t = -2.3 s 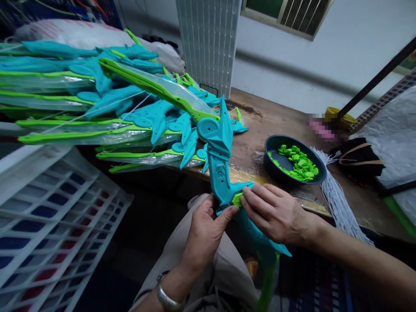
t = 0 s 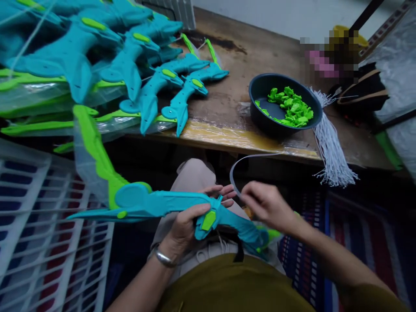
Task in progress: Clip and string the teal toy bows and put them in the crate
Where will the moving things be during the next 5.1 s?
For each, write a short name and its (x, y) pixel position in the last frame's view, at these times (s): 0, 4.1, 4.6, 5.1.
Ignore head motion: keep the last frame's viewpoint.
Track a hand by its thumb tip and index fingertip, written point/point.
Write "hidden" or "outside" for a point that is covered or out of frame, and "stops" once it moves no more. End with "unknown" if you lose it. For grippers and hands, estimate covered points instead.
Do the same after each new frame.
teal toy bow: (207, 217) (203, 219) (209, 227) (218, 221)
green plastic clip: (209, 220) hidden (210, 234) (219, 227)
white string: (239, 160) (274, 169) (261, 176) (242, 185)
left hand: (210, 204)/(221, 187) (210, 214)/(211, 218) (91, 235)/outside outside/(73, 218)
right hand: (243, 196)/(243, 203) (276, 170)/(276, 173) unknown

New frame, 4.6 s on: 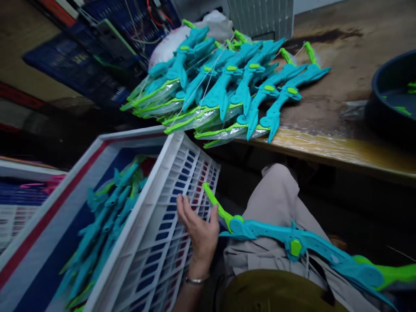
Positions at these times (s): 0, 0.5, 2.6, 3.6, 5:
teal toy bow: (294, 240) (306, 239) (324, 226) (337, 228) (328, 229)
green plastic clip: (295, 248) (307, 247) (329, 235) (340, 236) (336, 233)
white string: (386, 208) (352, 212) (309, 203) (323, 207) (306, 200)
left hand: (217, 201)/(190, 192) (197, 179)/(215, 188) (223, 204)/(228, 190) (238, 211)/(247, 221) (251, 205)/(254, 220)

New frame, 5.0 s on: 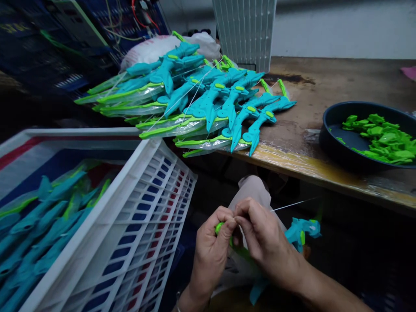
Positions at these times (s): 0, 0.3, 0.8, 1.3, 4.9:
left hand: (233, 217)/(235, 232) (239, 216)/(237, 229) (243, 217)/(243, 227) (243, 217)/(241, 225) unknown
right hand: (239, 217)/(237, 227) (240, 213)/(243, 223) (246, 213)/(249, 223) (247, 223)/(237, 223) (350, 174)/(338, 171)

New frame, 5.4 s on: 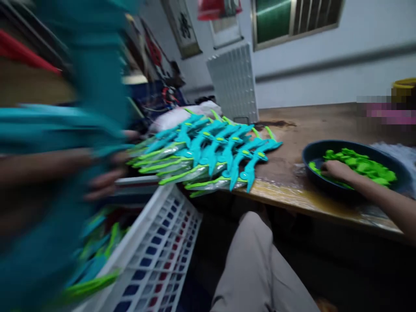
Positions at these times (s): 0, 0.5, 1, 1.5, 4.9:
teal toy bow: hidden (237, 164) (248, 190) (245, 208) hidden
green plastic clip: hidden hidden (278, 176) (255, 214) hidden

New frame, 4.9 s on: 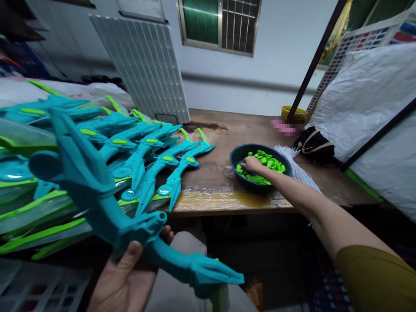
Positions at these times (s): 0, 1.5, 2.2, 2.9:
green plastic clip: (240, 167) (164, 253) (179, 237) (170, 240)
right hand: (240, 168)/(243, 165) (178, 257)/(170, 250) (178, 241)/(176, 235) (178, 238)/(173, 235)

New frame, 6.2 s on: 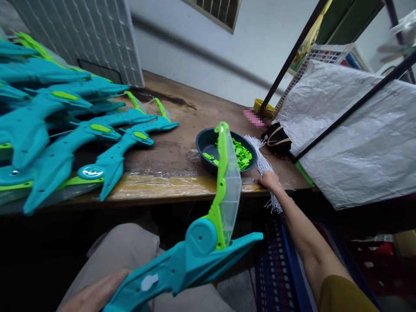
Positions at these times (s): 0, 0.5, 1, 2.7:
white string: (263, 173) (235, 198) (173, 254) (241, 241)
right hand: (257, 176)/(262, 173) (226, 210)/(223, 211) (187, 259)/(178, 265) (248, 219)/(245, 222)

